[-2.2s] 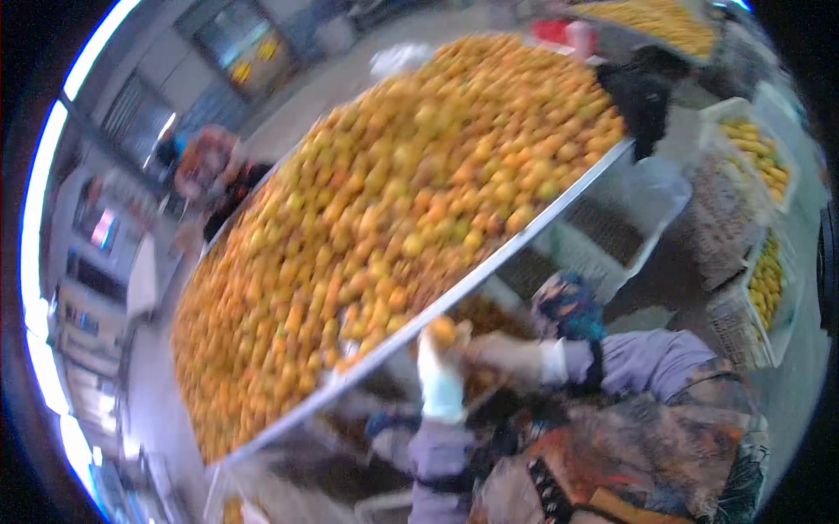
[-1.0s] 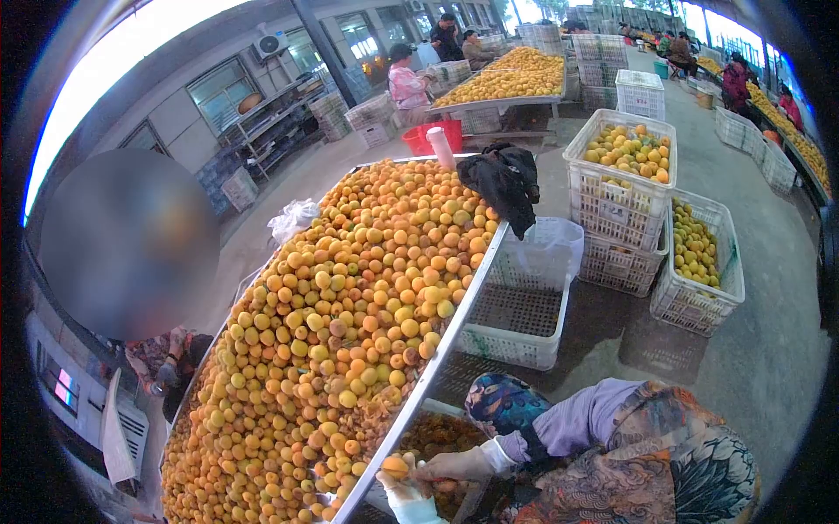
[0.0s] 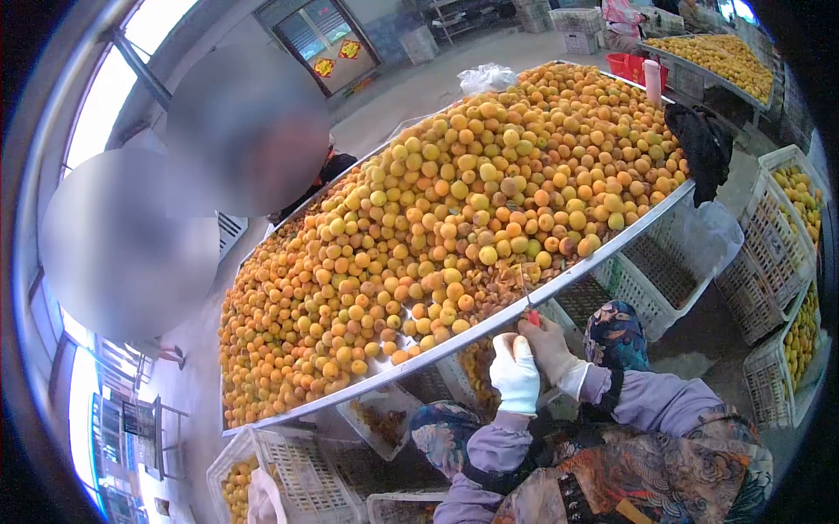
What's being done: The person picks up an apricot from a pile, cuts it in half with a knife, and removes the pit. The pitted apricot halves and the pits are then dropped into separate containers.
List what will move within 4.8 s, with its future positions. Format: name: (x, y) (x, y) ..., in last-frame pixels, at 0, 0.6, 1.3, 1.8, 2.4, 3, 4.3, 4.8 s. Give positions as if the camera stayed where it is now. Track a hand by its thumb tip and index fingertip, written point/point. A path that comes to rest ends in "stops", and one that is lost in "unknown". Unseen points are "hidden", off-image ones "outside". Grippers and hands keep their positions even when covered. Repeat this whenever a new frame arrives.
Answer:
red-handled knife: (532, 314) (525, 313) (532, 304) (544, 314) (575, 294) (589, 275) (568, 280) (588, 264)
orange apricot: (514, 345) (507, 345) (507, 374) (537, 382) (534, 362) (539, 343) (533, 350) (521, 360)
left hand: (522, 338)/(515, 336) (488, 333)/(515, 336) (479, 358)/(515, 359) (527, 365)/(545, 363) (518, 351)/(542, 343) (527, 339)/(538, 323) (523, 340)/(526, 331) (510, 341)/(524, 344)
right hand: (521, 322)/(516, 322) (518, 323)/(516, 326) (523, 310)/(514, 322) (522, 328)/(532, 347) (555, 295)/(562, 331) (574, 269)/(573, 303) (553, 271)/(551, 290) (575, 257)/(575, 272)

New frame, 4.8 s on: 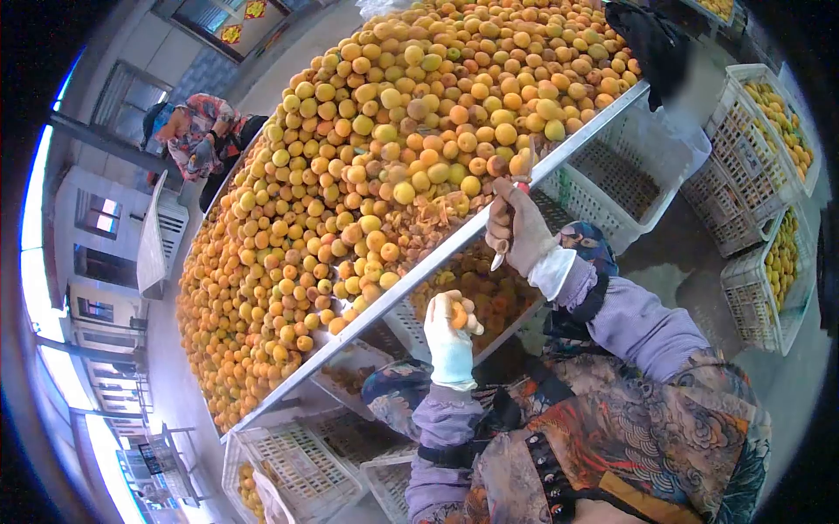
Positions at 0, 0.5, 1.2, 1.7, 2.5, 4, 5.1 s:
red-handled knife: (520, 190) (518, 174) (504, 182) (497, 191) (496, 193) (481, 213) (463, 312)
orange apricot: (458, 316) (428, 285) hidden hidden hidden hidden hidden
orange apricot: hidden hidden hidden hidden hidden (363, 244) (428, 304)
left hand: (439, 297)/(458, 296) (399, 264)/(435, 270) (441, 297)/(427, 264) (406, 309)/(412, 241) (393, 342)/(391, 298) (384, 243)/(363, 234) (422, 312)/(417, 288)
right hand: (502, 183)/(504, 202) (502, 173)/(505, 191) (491, 185)/(495, 207) (484, 195)/(490, 218) (483, 197)/(491, 222) (475, 219)/(474, 228) (460, 320)/(468, 332)

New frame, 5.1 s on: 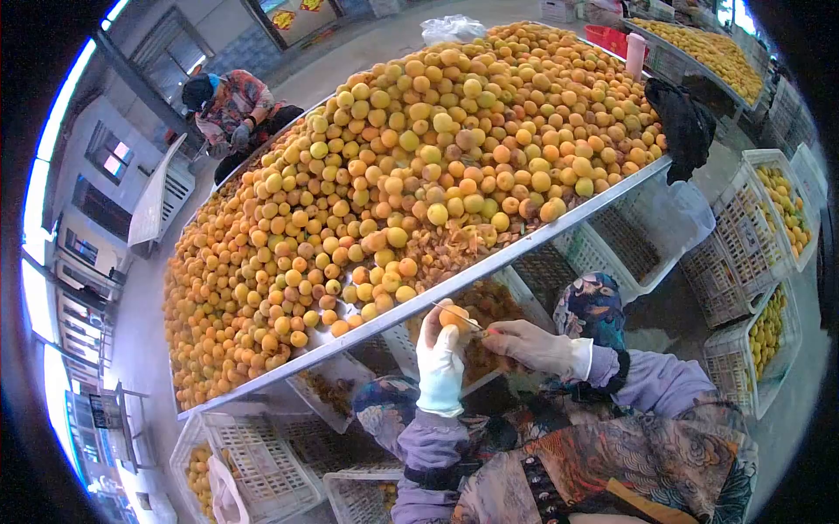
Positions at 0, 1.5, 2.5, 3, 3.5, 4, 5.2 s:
red-handled knife: (488, 331) (492, 340) (485, 345) (490, 345) (502, 348) (495, 352) (492, 321)
orange apricot: (454, 320) (470, 325) (467, 329) (476, 328) (478, 331) (476, 336) (483, 344)
left hand: (448, 325)/(444, 303) (463, 326)/(467, 310) (446, 324)/(475, 319) (454, 323)/(483, 320) (463, 326)/(481, 322) (456, 329)/(486, 329) (485, 350)/(476, 333)
right hand: (485, 338)/(487, 352) (492, 348)/(485, 361) (481, 349)/(472, 359) (494, 347)/(488, 378) (498, 355)/(495, 351) (490, 359)/(486, 354) (483, 337)/(486, 335)

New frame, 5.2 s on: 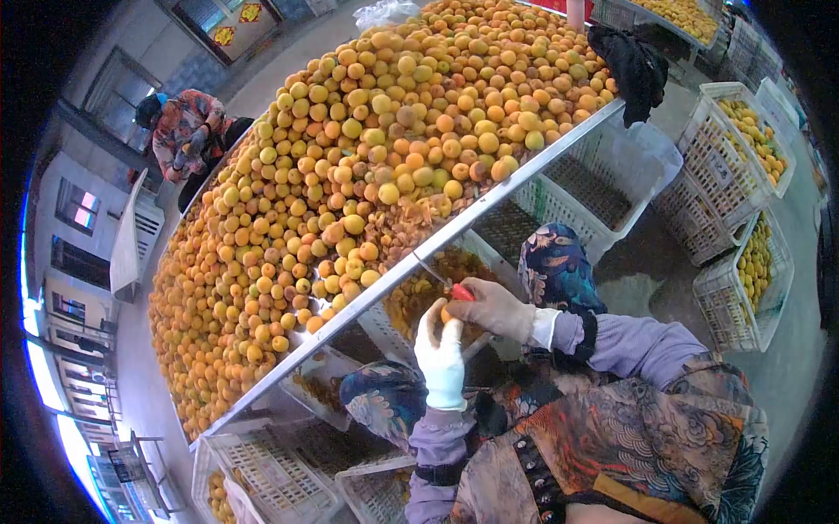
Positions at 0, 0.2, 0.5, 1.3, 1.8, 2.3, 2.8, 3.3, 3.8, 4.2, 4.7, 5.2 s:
red-handled knife: (455, 290) (462, 284) (470, 270) (462, 232) (470, 255) (479, 233) (488, 223) (489, 195) (504, 167) (499, 170) (491, 177) (494, 176)
orange apricot: (450, 314) (446, 313) (428, 316) (449, 325) (463, 325) (465, 319) (465, 306) (437, 289) (388, 233) (387, 232) (381, 242) (389, 256)
left hand: (452, 319)/(441, 303) (430, 319)/(440, 302) (409, 324)/(429, 301) (425, 324)/(452, 316) (442, 316)/(457, 307) (451, 310)/(460, 311) (466, 301)/(465, 291) (438, 282)/(444, 276) (371, 223)/(392, 228) (373, 213)/(396, 228) (370, 223)/(388, 229) (385, 237)/(393, 243)
right hand: (448, 306)/(453, 304) (455, 297)/(454, 298) (466, 280)/(462, 297) (444, 240)/(443, 263) (441, 262)/(446, 282) (463, 238)/(470, 254) (471, 224)/(473, 244) (472, 196)/(472, 219) (492, 166)/(492, 186) (485, 175)/(486, 192) (478, 182)/(478, 201) (480, 181)/(481, 201)

